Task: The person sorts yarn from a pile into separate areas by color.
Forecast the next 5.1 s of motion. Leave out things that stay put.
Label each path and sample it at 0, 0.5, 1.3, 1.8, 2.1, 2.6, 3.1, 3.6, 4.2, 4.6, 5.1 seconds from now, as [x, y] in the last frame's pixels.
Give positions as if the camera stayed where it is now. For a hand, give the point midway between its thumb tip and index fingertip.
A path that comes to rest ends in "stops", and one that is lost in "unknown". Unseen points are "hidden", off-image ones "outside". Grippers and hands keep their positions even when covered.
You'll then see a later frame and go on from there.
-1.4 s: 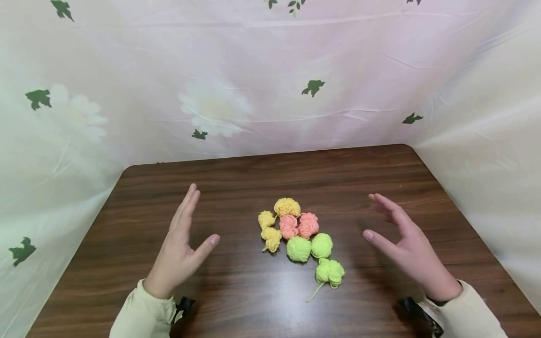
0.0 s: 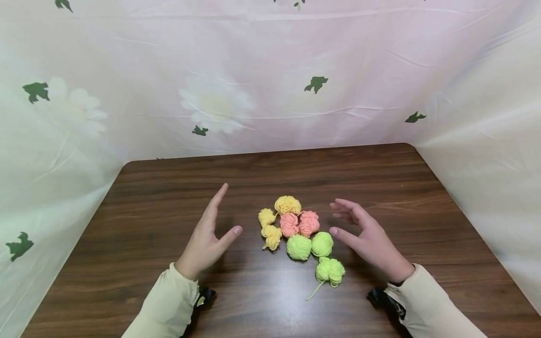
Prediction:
left hand: [236, 208] [248, 205] [274, 214] [287, 221] [292, 225] [297, 226] stops
right hand: [338, 216] [328, 218] [320, 216] [317, 217] [316, 218] [316, 218] [327, 226] [325, 244] [324, 248] [325, 245] [329, 239]

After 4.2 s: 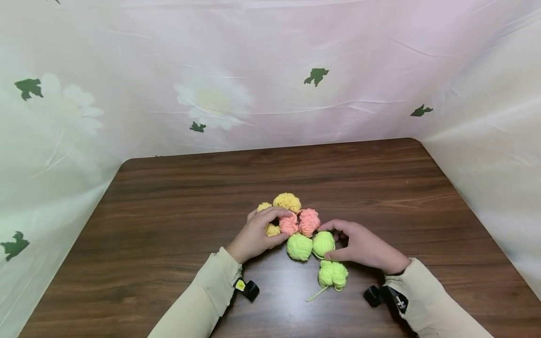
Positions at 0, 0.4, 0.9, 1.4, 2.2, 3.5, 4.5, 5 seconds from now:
smooth green yarn ball: [324, 244] [325, 242] [329, 235] [337, 223] [353, 202] [382, 188] [387, 195] [388, 195]
right hand: [325, 248] [326, 245] [330, 239] [339, 225] [357, 203] [389, 188] [394, 193] [404, 189]

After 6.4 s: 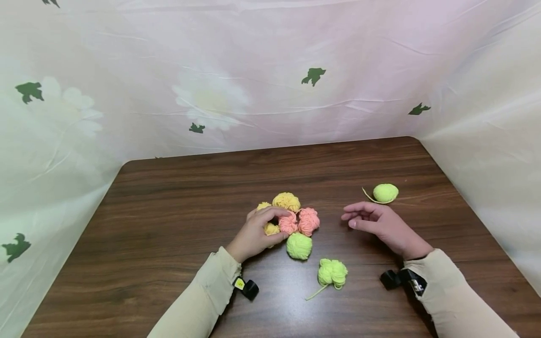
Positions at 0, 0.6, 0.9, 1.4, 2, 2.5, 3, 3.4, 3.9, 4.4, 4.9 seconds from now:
loose green yarn bundle with tail: [332, 272] [332, 272] [332, 272] [333, 271] [335, 268] [337, 259] [353, 241] [364, 229] [380, 219] [391, 213] [393, 209]
right hand: [353, 218] [343, 243] [338, 260] [334, 276] [337, 273] [342, 261] [357, 244] [368, 229] [384, 217] [398, 211] [402, 208]

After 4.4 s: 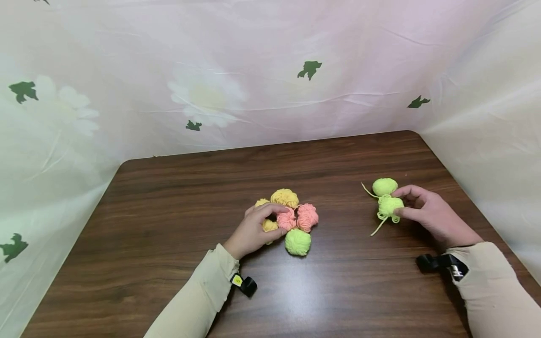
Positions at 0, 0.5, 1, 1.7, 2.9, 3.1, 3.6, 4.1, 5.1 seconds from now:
right hand: [398, 206] [401, 203] [403, 197] [398, 191] [356, 212] [347, 217] [326, 230] [311, 236] [298, 255]

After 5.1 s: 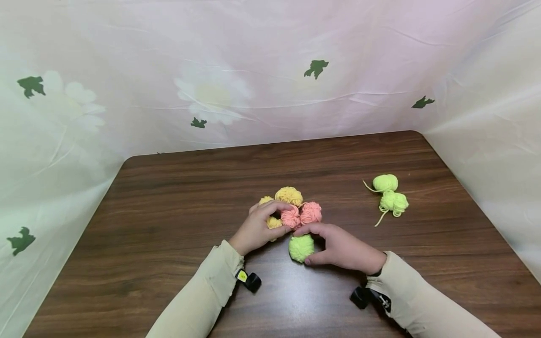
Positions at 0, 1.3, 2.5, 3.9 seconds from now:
large green yarn ball: [302, 248] [314, 227] [348, 197] [391, 176]
right hand: [302, 252] [316, 229] [353, 196] [395, 173]

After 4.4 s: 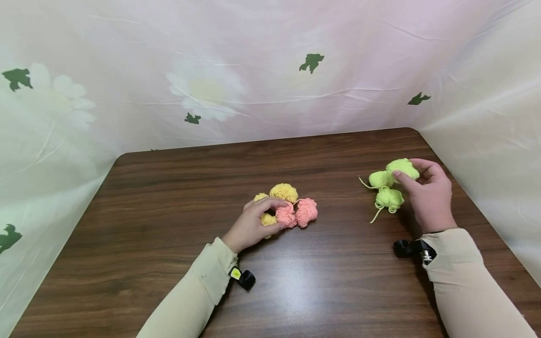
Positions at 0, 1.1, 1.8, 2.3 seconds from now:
large green yarn ball: [402, 170] [409, 182] [401, 187] [401, 187]
right hand: [406, 167] [413, 176] [416, 169] [397, 165]

